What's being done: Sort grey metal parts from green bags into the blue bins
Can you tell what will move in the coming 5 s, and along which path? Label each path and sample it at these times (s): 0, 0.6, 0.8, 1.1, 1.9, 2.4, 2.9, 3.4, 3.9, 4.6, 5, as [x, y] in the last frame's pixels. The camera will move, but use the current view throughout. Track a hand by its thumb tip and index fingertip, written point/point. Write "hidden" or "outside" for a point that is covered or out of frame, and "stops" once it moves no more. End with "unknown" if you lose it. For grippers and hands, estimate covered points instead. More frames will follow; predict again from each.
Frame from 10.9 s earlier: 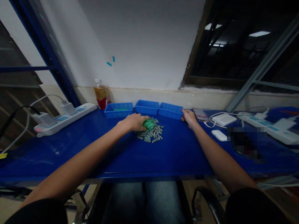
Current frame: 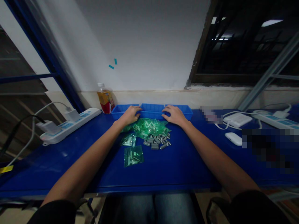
green bag of metal parts: hidden hidden hidden hidden hidden [143, 122] [156, 113] [131, 103] hidden hidden hidden
green bag of metal parts: hidden hidden hidden hidden hidden hidden [120, 129] [120, 129] [120, 129] [121, 128] [150, 114]
left hand: [140, 115]/[142, 110] [141, 115]/[145, 116] [141, 114]/[144, 114] [137, 117]/[140, 112] [139, 116]/[140, 111] [140, 120]/[141, 121] [155, 120]/[154, 121] [131, 107]/[133, 104] [127, 112]/[128, 105] [124, 123]/[122, 124] [149, 122]/[152, 120]
right hand: [163, 115]/[162, 112] [164, 117]/[164, 115] [165, 116]/[164, 115] [164, 117]/[164, 115] [164, 116]/[163, 114] [156, 114]/[156, 115] [159, 111]/[156, 114] [152, 120]/[148, 118] [146, 133]/[143, 123] [145, 128]/[145, 125] [153, 113]/[152, 119]

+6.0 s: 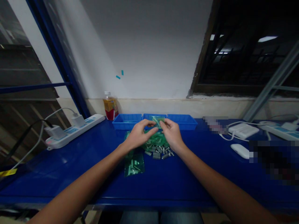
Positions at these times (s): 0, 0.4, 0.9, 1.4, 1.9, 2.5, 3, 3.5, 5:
green bag of metal parts: [157, 121] [137, 116] hidden hidden hidden hidden hidden hidden hidden
green bag of metal parts: hidden hidden [132, 137] [133, 136] [146, 127] [153, 124] [153, 126] [157, 124] hidden
left hand: [156, 128]/[157, 126] [137, 117]/[134, 116] [130, 118]/[127, 117] [131, 136]/[131, 134] [146, 124]/[145, 123] [148, 130]/[150, 124] [150, 127]/[150, 128] [148, 118]/[148, 127] unknown
right hand: [159, 122]/[156, 123] [155, 130]/[150, 125] [148, 142]/[147, 133] [149, 140]/[148, 134] [149, 130]/[150, 129] [151, 129]/[153, 125] [152, 129]/[153, 129] [157, 125]/[157, 126] [152, 133]/[150, 133]

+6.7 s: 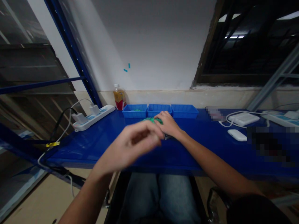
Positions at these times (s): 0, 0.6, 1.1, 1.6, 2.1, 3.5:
green bag of metal parts: [143, 120] [145, 109] [159, 111] [149, 115] [158, 112] hidden
left hand: [149, 125]/[149, 128] [142, 108]/[142, 108] [155, 118]/[158, 117] [151, 112]/[150, 113] [157, 120]/[158, 116] [144, 118]/[141, 114]
right hand: [155, 121]/[154, 120] [154, 118]/[154, 121] [163, 110]/[160, 113] [157, 119]/[151, 116] [161, 112]/[159, 116] [153, 127]/[151, 122]

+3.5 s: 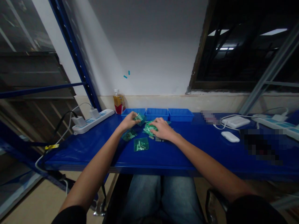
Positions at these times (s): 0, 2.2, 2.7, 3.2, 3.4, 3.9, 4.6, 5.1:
green bag of metal parts: [139, 118] [150, 122] [135, 112] hidden hidden hidden hidden hidden
green bag of metal parts: [129, 136] [129, 136] [129, 136] [127, 125] [143, 117] [158, 112] [137, 105] [139, 113]
right hand: [150, 129]/[149, 125] [155, 119]/[152, 117] [139, 111]/[138, 104] [128, 126]/[126, 117] [143, 118]/[140, 119] [160, 109]/[157, 114] [159, 122]/[152, 117] [151, 129]/[153, 124]

